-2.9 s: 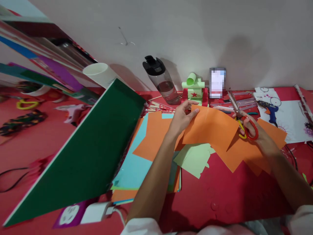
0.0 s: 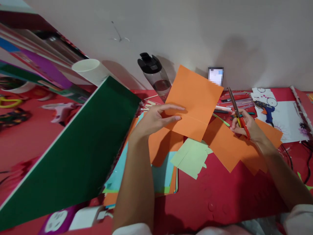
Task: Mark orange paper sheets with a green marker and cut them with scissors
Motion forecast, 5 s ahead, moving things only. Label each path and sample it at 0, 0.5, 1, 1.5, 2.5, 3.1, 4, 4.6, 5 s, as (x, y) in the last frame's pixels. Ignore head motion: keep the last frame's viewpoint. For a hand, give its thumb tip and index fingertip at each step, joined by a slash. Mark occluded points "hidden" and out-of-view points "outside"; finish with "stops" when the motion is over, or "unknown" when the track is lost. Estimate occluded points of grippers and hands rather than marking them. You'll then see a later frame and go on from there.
orange paper sheet: (192, 102) (189, 100) (192, 100) (197, 104) (201, 108) stops
scissors with red and yellow handles: (238, 116) (233, 123) (232, 131) (231, 136) (230, 133) stops
left hand: (184, 117)/(185, 111) (183, 116)/(184, 109) (186, 115)/(187, 108) (189, 117)/(191, 112) (194, 119)/(196, 113) stops
right hand: (229, 130)/(233, 116) (231, 141)/(231, 124) (235, 143)/(226, 134) (233, 146)/(226, 141) (232, 144)/(225, 138) (229, 145)/(224, 138) stops

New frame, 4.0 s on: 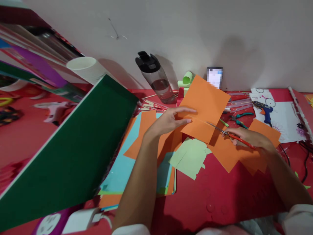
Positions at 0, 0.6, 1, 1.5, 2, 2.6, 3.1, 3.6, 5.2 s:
orange paper sheet: (202, 109) (203, 110) (202, 110) (202, 110) (204, 111) (207, 111) (206, 111) (205, 111) (195, 133)
scissors with red and yellow handles: (228, 133) (228, 134) (227, 133) (228, 133) (228, 134) (228, 135) (227, 135) (226, 134) (228, 143)
left hand: (195, 120)/(197, 113) (195, 120)/(196, 113) (194, 120)/(196, 113) (194, 120)/(196, 113) (194, 120)/(197, 114) (196, 122)/(199, 114) (196, 122)/(199, 114) (196, 122)/(199, 114) (181, 135)/(188, 130)
right hand: (227, 145)/(223, 139) (227, 143)/(223, 139) (227, 143)/(223, 139) (229, 143)/(223, 138) (230, 146)/(225, 140) (228, 146)/(224, 141) (225, 144)/(223, 140) (226, 145)/(224, 139) (228, 138)/(224, 132)

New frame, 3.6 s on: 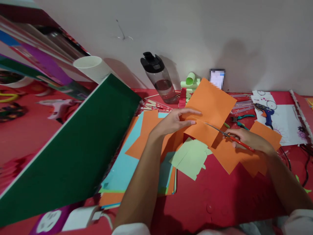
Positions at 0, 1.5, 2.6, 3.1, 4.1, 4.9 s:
orange paper sheet: (207, 112) (196, 133) (196, 111) (202, 103) (206, 102) (215, 108)
scissors with red and yellow handles: (227, 135) (229, 144) (227, 142) (226, 142) (248, 134) (244, 134)
left hand: (198, 122)/(201, 115) (183, 135)/(189, 131) (186, 121)/(190, 114) (193, 117)/(194, 109) (198, 117)/(197, 109) (207, 120)/(206, 112)
right hand: (227, 146)/(225, 141) (229, 140)/(225, 134) (230, 148)/(223, 140) (229, 147)/(226, 139) (251, 150)/(238, 134) (248, 143)/(238, 138)

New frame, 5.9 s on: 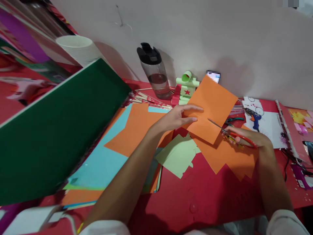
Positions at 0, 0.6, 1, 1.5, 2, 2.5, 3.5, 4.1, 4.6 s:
right hand: (233, 142)/(225, 138) (225, 140)/(220, 137) (222, 141)/(223, 134) (222, 141)/(226, 133) (222, 140)/(228, 131) (224, 142)/(231, 133) (224, 143)/(229, 135) (221, 142)/(228, 134) (219, 140)/(228, 133)

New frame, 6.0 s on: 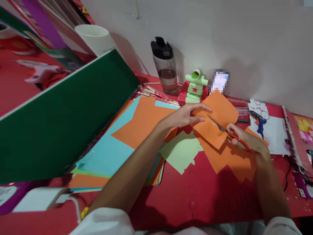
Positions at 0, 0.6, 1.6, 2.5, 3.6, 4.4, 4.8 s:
orange paper sheet: (216, 118) (216, 118) (215, 118) (214, 119) (215, 119) (209, 127) (210, 126)
right hand: (226, 142)/(232, 137) (227, 141)/(228, 136) (222, 140)/(223, 134) (222, 140)/(224, 133) (217, 139)/(224, 132) (219, 139)/(224, 132) (220, 141)/(224, 133)

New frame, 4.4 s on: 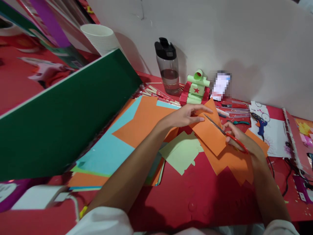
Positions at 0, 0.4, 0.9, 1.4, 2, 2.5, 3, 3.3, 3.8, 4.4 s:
orange paper sheet: (210, 128) (211, 127) (212, 129) (212, 129) (212, 129) (210, 130) (211, 132) stops
left hand: (209, 119)/(213, 113) (210, 121)/(214, 114) (211, 125)/(215, 116) (211, 124)/(216, 116) (208, 119)/(215, 116) (208, 121)/(212, 114) (208, 126)/(213, 119) (209, 129)/(216, 120) (209, 128)/(215, 119) (210, 130)/(216, 122)

